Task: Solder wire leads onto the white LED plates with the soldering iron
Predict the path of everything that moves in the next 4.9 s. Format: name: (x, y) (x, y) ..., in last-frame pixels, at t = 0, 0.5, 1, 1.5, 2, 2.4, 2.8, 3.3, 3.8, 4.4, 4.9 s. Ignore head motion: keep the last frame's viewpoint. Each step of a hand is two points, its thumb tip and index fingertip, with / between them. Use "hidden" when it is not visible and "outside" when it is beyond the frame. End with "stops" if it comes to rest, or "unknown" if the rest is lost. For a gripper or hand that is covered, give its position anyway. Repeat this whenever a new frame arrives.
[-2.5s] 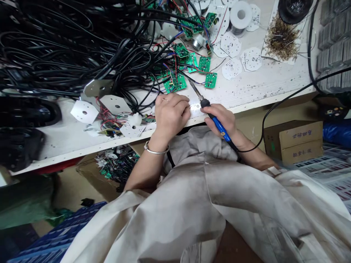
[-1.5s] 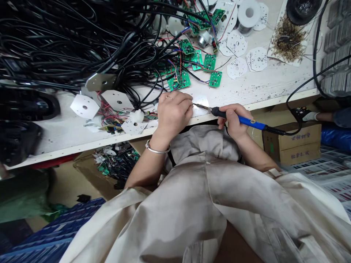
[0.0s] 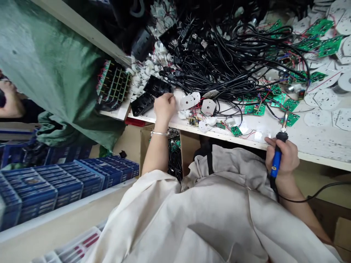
blue soldering iron: (279, 150) (267, 147) (279, 153) (277, 153) (274, 151) (275, 149) (278, 149) (279, 149) (300, 163) stops
small round motor with white cap: hidden hidden hidden hidden hidden (250, 122) (268, 128) (246, 113) (242, 114) stops
right hand: (269, 147)/(279, 139) (261, 140)/(261, 134) (268, 146)/(268, 140) (268, 147)/(273, 141) (267, 147)/(270, 142) (269, 145)/(271, 140) (271, 145)/(274, 139) (271, 145)/(274, 136) (295, 156)/(287, 150) (290, 152)/(282, 147) (293, 152)/(285, 147)

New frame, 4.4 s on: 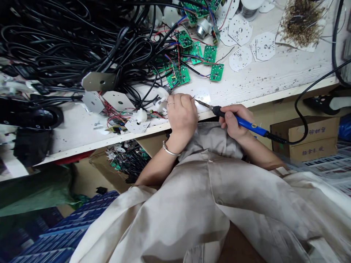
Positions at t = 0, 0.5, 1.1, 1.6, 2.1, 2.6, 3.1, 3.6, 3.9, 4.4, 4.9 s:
blue soldering iron: (235, 118) (237, 119) (243, 116) (243, 112) (246, 105) (255, 106) (257, 53) (257, 62) (256, 54) (261, 56) (247, 85)
white LED plate: (202, 101) (202, 101) (202, 101) (202, 101) (202, 101) (202, 101) (184, 107) (175, 107) (176, 109) (176, 110) hidden
white LED plate: (240, 58) (240, 58) (240, 58) (240, 58) (240, 58) (240, 58) (240, 58) (240, 58) (240, 58) (246, 64) (230, 95)
small round motor with white cap: (162, 95) (162, 95) (162, 95) (162, 95) (162, 95) (162, 95) (166, 104) (161, 101) (162, 103) (163, 104) hidden
left hand: (190, 98)/(191, 101) (190, 98)/(191, 101) (191, 104)/(192, 105) (192, 105)/(193, 108) (192, 105)/(193, 108) (193, 106)/(194, 107) (173, 117)/(175, 116) (172, 116)/(169, 116) (169, 115)/(168, 115) (206, 126)/(206, 123) (191, 95)/(183, 84)
right hand: (225, 113)/(220, 111) (228, 113)/(222, 110) (239, 108)/(230, 107) (236, 102)/(227, 106) (239, 94)/(229, 101) (253, 96)/(240, 96) (234, 69)/(248, 41) (236, 75)/(245, 51) (233, 71)/(245, 45) (236, 76)/(252, 42) (225, 106)/(243, 72)

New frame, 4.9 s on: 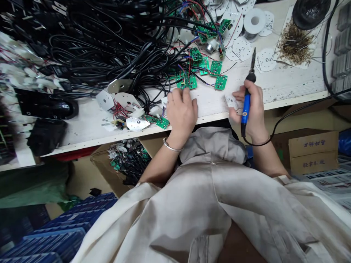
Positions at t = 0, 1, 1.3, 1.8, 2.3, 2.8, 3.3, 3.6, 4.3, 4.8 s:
blue soldering iron: (248, 94) (220, 105) (220, 103) (244, 103) (302, 85) (298, 79) (285, 106) (252, 114) (246, 110) (246, 110)
white LED plate: (233, 102) (209, 104) (207, 108) (210, 104) stops
small green circuit board with red leads: (192, 83) (190, 83) (196, 115) hidden hidden hidden hidden hidden hidden hidden
left hand: (197, 100)/(191, 90) (188, 86)/(190, 90) (196, 119)/(192, 118) (211, 104)/(211, 105) (207, 110)/(207, 113) (188, 101)/(189, 100) (204, 106)/(204, 108) (201, 108)/(202, 110) stops
right hand: (227, 111)/(244, 82) (209, 114)/(210, 95) (212, 110)/(211, 92) (239, 106)/(241, 85) (308, 70)/(298, 67) (299, 65)/(294, 63) (293, 91)/(273, 93) (251, 102)/(236, 109) (242, 99)/(230, 106) (242, 99)/(230, 105)

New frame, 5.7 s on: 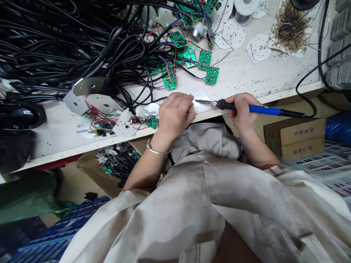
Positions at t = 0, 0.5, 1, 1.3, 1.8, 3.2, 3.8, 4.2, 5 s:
blue soldering iron: (242, 107) (238, 106) (238, 107) (239, 106) (216, 116) (218, 116) (215, 116) (214, 117) (242, 108)
left hand: (189, 106)/(192, 107) (190, 106)/(193, 107) (191, 106)/(192, 108) (190, 107)/(192, 108) (192, 106)/(192, 109) (14, 89)/outside (158, 98)/(161, 106) (187, 90)/(186, 90) (209, 75)/(208, 75)
right hand: (239, 95)/(225, 102) (232, 95)/(220, 103) (232, 95)/(220, 103) (233, 95)/(221, 103) (208, 119)/(203, 105) (209, 118)/(209, 109) (208, 114)/(205, 106) (207, 112)/(204, 105) (233, 110)/(240, 96)

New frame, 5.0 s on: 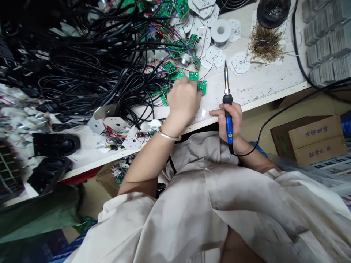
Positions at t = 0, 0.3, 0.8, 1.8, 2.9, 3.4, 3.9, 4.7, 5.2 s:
blue soldering iron: (228, 115) (226, 115) (226, 115) (212, 124) (232, 121) (231, 121) (232, 120) (282, 77) (277, 76)
small round motor with white cap: hidden hidden (184, 118) (182, 104) stops
left hand: (200, 91)/(199, 90) (197, 88)/(195, 90) (187, 89)/(189, 91) (193, 119)/(192, 120) (190, 120)/(191, 122) (191, 119)/(191, 122) (190, 119)/(191, 123) (183, 133)/(192, 130) (184, 130)/(191, 127)
right hand: (221, 119)/(224, 106) (218, 117)/(219, 107) (218, 117)/(219, 107) (206, 124)/(202, 116) (225, 113)/(217, 118) (225, 113)/(217, 117) (226, 112)/(218, 117) (280, 66)/(273, 62) (274, 66)/(270, 61)

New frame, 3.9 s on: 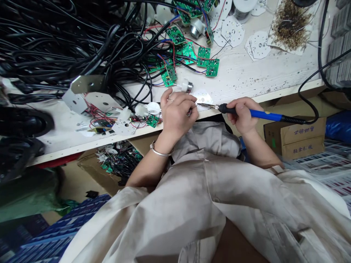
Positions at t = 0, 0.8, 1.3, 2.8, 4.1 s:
blue soldering iron: (244, 112) (302, 70) (297, 69) (220, 109) (244, 110)
left hand: (194, 105)/(195, 110) (186, 121)/(196, 118) (188, 117)/(195, 115) (199, 110)/(199, 111) (195, 105)/(196, 109)
right hand: (240, 101)/(227, 107) (307, 56)/(296, 50) (299, 55)/(292, 49) (211, 107)/(208, 98) (239, 102)/(226, 107)

